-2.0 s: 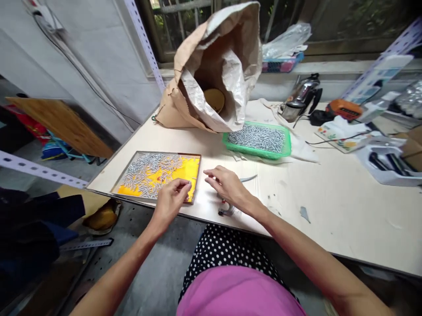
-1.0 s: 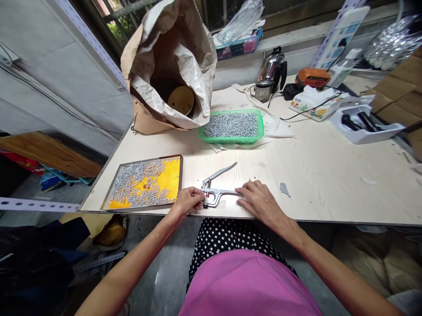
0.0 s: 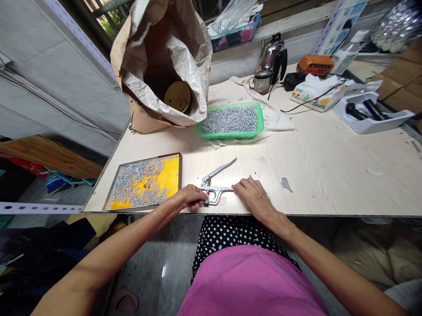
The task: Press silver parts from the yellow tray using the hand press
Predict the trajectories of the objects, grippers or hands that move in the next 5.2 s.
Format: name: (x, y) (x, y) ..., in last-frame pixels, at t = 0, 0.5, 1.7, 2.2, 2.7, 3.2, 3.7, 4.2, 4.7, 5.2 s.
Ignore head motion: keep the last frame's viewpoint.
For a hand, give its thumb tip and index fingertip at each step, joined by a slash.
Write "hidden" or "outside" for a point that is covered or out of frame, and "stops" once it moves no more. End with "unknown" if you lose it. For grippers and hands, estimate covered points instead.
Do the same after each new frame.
silver hand press pliers: (218, 187) (218, 188) (228, 182) (228, 176) (217, 182) (214, 178) (219, 183) stops
small silver part: hidden hidden hidden hidden hidden hidden hidden (191, 180) (209, 190) (208, 193)
left hand: (211, 199)/(205, 201) (214, 200)/(206, 202) (231, 188)/(226, 180) (229, 183)/(226, 174) (250, 211)/(246, 191) (197, 190)/(201, 191) (175, 177)/(178, 182) (188, 183)/(190, 183) (212, 189)/(207, 195) (215, 191)/(205, 198)
right hand: (238, 191)/(234, 191) (234, 196)/(224, 168) (234, 184)/(235, 179) (232, 182)/(235, 173) (225, 165)/(223, 164) (196, 193)/(197, 192) (221, 127)/(217, 118) (231, 187)/(231, 190) stops

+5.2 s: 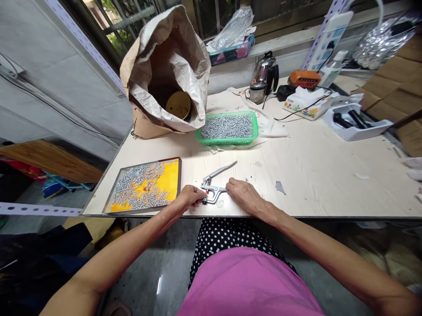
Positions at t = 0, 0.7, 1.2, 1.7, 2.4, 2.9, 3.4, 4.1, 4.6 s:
silver hand press pliers: (218, 186) (218, 187) (217, 187) (225, 185) (226, 180) (213, 189) (214, 192) (211, 192) (214, 189)
left hand: (213, 194)/(203, 200) (208, 196)/(204, 201) (210, 195)/(204, 200) (226, 194)/(228, 178) (228, 185)/(226, 179) (243, 209)/(240, 194) (243, 213)/(239, 196) (172, 164)/(173, 167) (188, 179)/(190, 178)
right hand: (231, 189)/(229, 192) (229, 191)/(229, 191) (229, 193)/(223, 170) (231, 194)/(223, 172) (232, 182)/(230, 178) (228, 168)/(227, 169) (200, 200)/(203, 200) (217, 153)/(214, 152) (227, 194)/(228, 196)

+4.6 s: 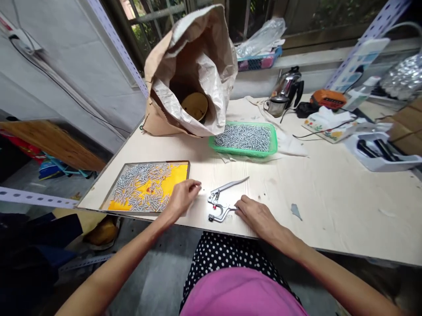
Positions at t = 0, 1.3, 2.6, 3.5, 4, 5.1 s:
silver hand press pliers: (225, 202) (227, 205) (238, 201) (225, 203) (224, 205) (222, 208)
small silver part: (200, 185) (214, 215) hidden hidden hidden hidden
left hand: (199, 187)/(201, 185) (217, 215)/(213, 219) (239, 213)/(240, 194) (260, 232)/(257, 210) (262, 239)/(258, 212) (170, 177)/(170, 178)
right hand: (238, 209)/(238, 211) (239, 210)/(238, 212) (246, 214)/(244, 198) (244, 185)/(242, 183) (213, 217)/(216, 217) (231, 202)/(228, 200)

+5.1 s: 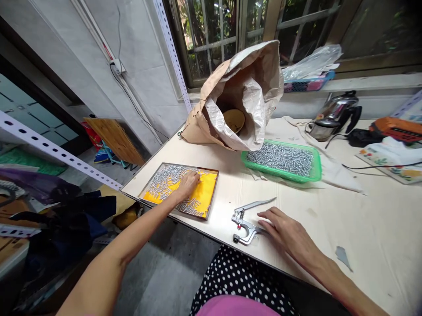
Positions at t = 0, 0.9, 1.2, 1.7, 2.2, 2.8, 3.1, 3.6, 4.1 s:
small silver part: hidden (236, 216) (240, 229) stops
left hand: (199, 181)/(198, 182) (235, 219)/(234, 219) (243, 227)/(236, 232) (244, 230)/(238, 234) (246, 231)/(235, 234) (245, 232)/(239, 234) (246, 230)/(240, 232) (246, 227)/(243, 230) (242, 227)/(242, 231)
right hand: (262, 220)/(257, 217) (265, 230)/(265, 234) (267, 232)/(268, 236) (267, 231)/(267, 235) (267, 231)/(266, 234) (267, 231)/(266, 234) (268, 230)/(265, 233) (270, 232)/(269, 236) (272, 230)/(270, 236)

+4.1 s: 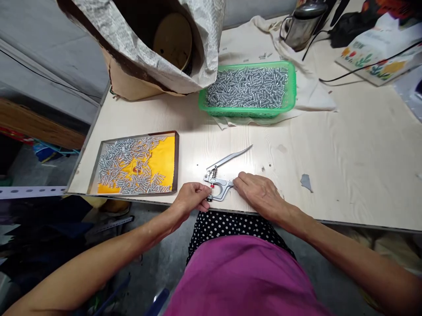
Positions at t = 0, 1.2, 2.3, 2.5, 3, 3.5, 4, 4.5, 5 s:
silver hand press pliers: (224, 179) (226, 180) (242, 173) (243, 175) (226, 177) (220, 179) (223, 186) (219, 184) (220, 178)
left hand: (211, 189)/(212, 193) (212, 193)/(214, 196) (242, 181)/(242, 174) (243, 180)/(240, 178) (254, 202)/(256, 182) (258, 211)/(258, 186) (221, 194)/(222, 189) (146, 159)/(149, 160) (177, 174)/(181, 172)
right hand: (240, 184)/(239, 189) (241, 187)/(231, 156) (248, 181)/(248, 172) (247, 178)/(247, 179) (251, 160)/(247, 155) (211, 191)/(213, 191) (202, 139)/(202, 141) (229, 173)/(227, 170) (233, 183)/(236, 186)

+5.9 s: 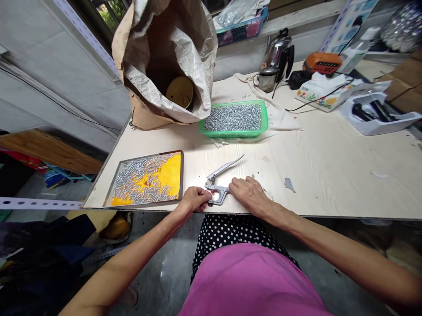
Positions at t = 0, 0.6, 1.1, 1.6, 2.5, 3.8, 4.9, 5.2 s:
silver hand press pliers: (222, 185) (223, 188) (225, 187) (232, 183) (224, 184) (221, 190) (221, 186) (220, 185)
left hand: (215, 195)/(211, 199) (217, 198)/(210, 204) (214, 197)/(208, 205) (234, 192)/(234, 173) (244, 201)/(244, 186) (165, 190)/(167, 193) (211, 198)/(209, 201) (212, 197)/(210, 202)
right hand: (235, 187)/(234, 193) (237, 196)/(229, 168) (236, 191)/(235, 175) (238, 193)/(234, 174) (239, 170)/(238, 169) (235, 131)/(231, 123) (239, 192)/(233, 197) (234, 191)/(232, 194)

